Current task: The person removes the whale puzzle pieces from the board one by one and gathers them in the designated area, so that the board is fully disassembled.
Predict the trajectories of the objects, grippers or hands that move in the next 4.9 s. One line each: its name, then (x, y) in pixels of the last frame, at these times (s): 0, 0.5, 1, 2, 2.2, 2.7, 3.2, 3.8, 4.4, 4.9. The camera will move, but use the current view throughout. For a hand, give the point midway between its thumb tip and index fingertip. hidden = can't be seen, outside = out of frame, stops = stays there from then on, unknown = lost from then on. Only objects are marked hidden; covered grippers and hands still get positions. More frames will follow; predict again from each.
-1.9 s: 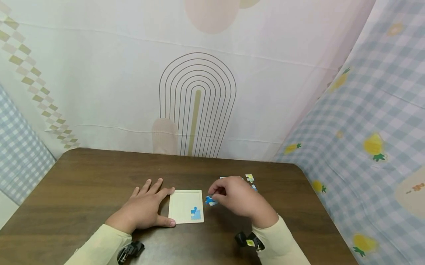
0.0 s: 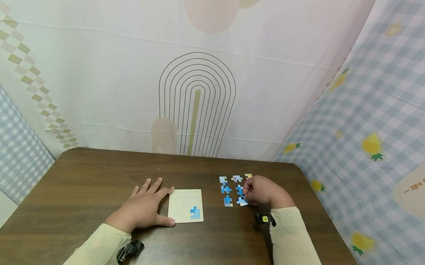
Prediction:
light blue jigsaw corner piece: (195, 213) (195, 213) (195, 213) (195, 213) (194, 213) (194, 213) (195, 212) (200, 208) (252, 196) (260, 202)
right hand: (248, 197) (248, 198) (248, 198) (201, 206) (198, 210) (197, 212) (198, 211) (203, 203) (253, 191) (261, 198)

